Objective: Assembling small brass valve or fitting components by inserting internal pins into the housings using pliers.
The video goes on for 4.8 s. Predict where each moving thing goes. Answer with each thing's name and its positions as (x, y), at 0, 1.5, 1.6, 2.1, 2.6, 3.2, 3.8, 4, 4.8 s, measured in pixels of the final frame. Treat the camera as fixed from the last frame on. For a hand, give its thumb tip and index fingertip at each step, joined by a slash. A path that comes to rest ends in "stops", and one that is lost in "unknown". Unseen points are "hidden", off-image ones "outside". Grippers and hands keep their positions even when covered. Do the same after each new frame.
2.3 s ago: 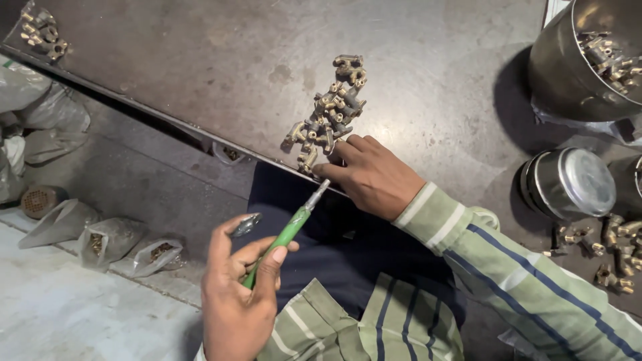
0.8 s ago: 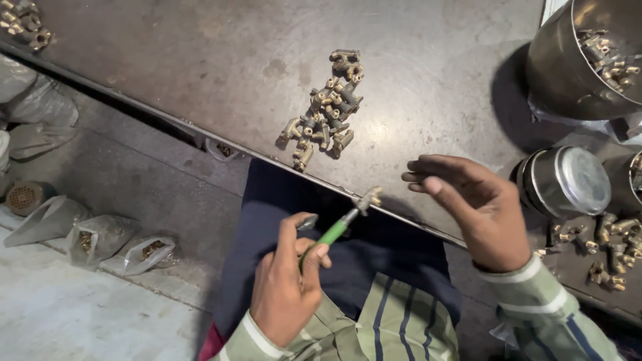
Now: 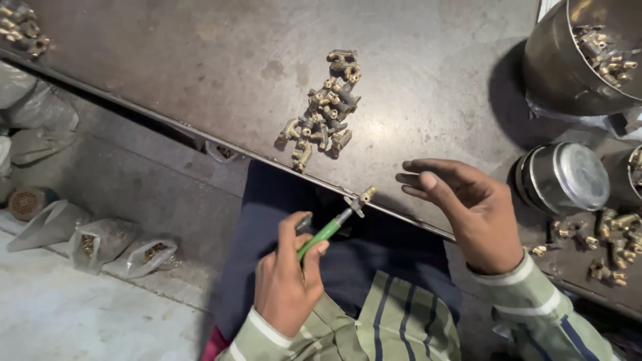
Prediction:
green-handled tool: (324, 235) (311, 240) (317, 237) (350, 239) (330, 243) (359, 242) (377, 279) (430, 271) (475, 325)
brass valve housing: (361, 201) hidden hidden (426, 163) stops
brass valve housing: (340, 142) (370, 168) (370, 172) (405, 204) (369, 208) (398, 218) hidden hidden (483, 287)
tapered brass pin: hidden (338, 195) (346, 195) (394, 209) hidden hidden (416, 201) (452, 176) (411, 237)
left hand: (322, 245)/(309, 216) (303, 248)/(288, 223) (310, 247)/(293, 219) (345, 251)/(330, 209) (330, 248)/(313, 218) (350, 258)/(340, 224) (367, 262)/(373, 228) (371, 268)/(359, 213) (341, 268)/(399, 221)
right hand: (422, 183)/(410, 168) (391, 179)/(377, 162) (395, 184)/(377, 168) (419, 206)/(406, 194) (430, 194)/(415, 177) (412, 219)/(403, 200) (406, 252)/(385, 235) (440, 232)/(422, 217) (439, 282)/(427, 250)

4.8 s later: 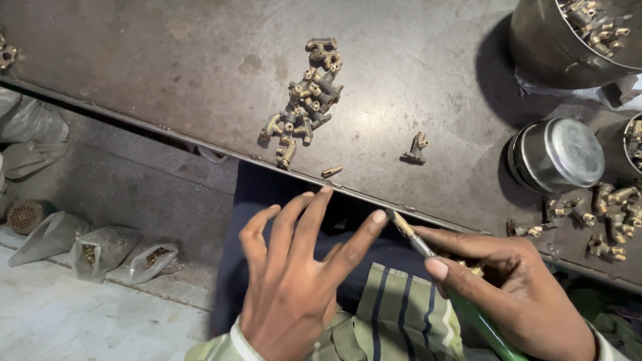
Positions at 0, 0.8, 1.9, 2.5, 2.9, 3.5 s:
green-handled tool: (469, 309) (360, 226) (361, 229) (374, 246) (376, 246) (366, 252)
brass valve housing: (473, 271) (408, 204) (422, 191) (424, 193) (454, 177) (427, 211)
tapered brass pin: (402, 225) (404, 165) hidden hidden (434, 196) hidden
left hand: (328, 261)/(381, 210) (352, 250)/(327, 209) (335, 248)/(323, 211) (349, 250)/(346, 227) (359, 255)/(345, 220) (341, 256)/(334, 218)
right hand: (432, 268)/(419, 237) (399, 211)/(389, 197) (438, 193)/(423, 180) (440, 188)/(429, 176) (473, 175)/(456, 156) (444, 211)/(429, 198)

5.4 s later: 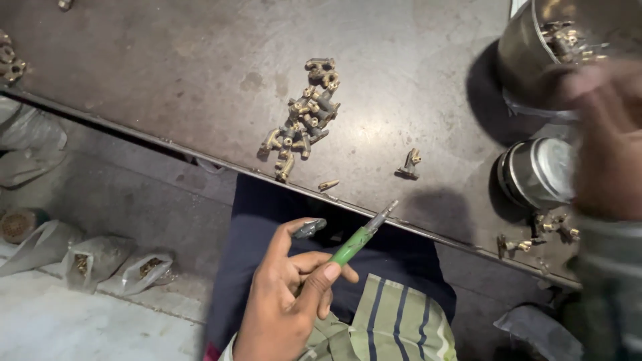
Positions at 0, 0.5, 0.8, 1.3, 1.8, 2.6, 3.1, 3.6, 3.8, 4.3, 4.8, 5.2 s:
green-handled tool: (350, 247) (311, 242) (300, 235) (322, 237) (342, 240) (358, 243) (358, 235) (337, 246) (344, 253) (348, 252) (366, 260) (448, 299)
brass valve housing: (409, 165) (409, 165) (409, 165) (409, 165) (418, 156) (405, 188) (390, 210) (382, 213) (396, 216) (402, 228) (460, 200) (466, 233)
tapered brass pin: (328, 185) (328, 181) (328, 179) (394, 181) (395, 194) (404, 209) hidden hidden hidden hidden (407, 214) (424, 197)
left hand: (333, 260)/(320, 220) (295, 258)/(279, 224) (288, 250)/(270, 217) (313, 247)/(292, 210) (328, 252)/(314, 214) (347, 259)/(341, 222) (343, 258)/(335, 220) (330, 257)/(320, 226) (338, 263)/(324, 225) (340, 264)/(328, 236) (351, 271)/(333, 227) (378, 279)/(363, 218)

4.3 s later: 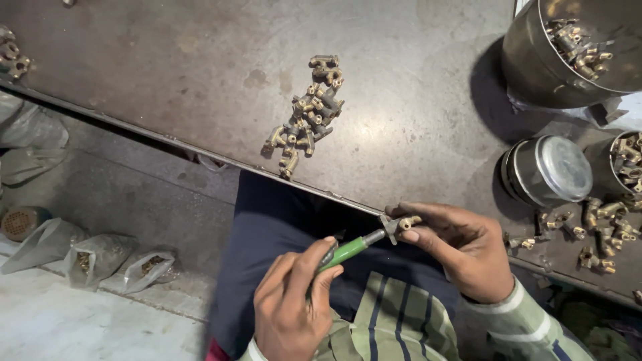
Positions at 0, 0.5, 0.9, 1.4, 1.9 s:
green-handled tool: (346, 252) (364, 259) (446, 298) (468, 316) (468, 310)
brass valve housing: (399, 227) (457, 199) (463, 231) (471, 272) hidden
tapered brass pin: hidden (405, 213) (421, 195) (400, 237) (403, 232)
left hand: (338, 264)/(326, 236) (349, 271)/(331, 226) (376, 278)/(361, 217) (338, 256)/(384, 215) (343, 277)/(392, 224)
right hand: (413, 234)/(402, 207) (455, 200)/(437, 179) (434, 244)/(417, 225) (429, 272)/(413, 245) (434, 265)/(414, 241)

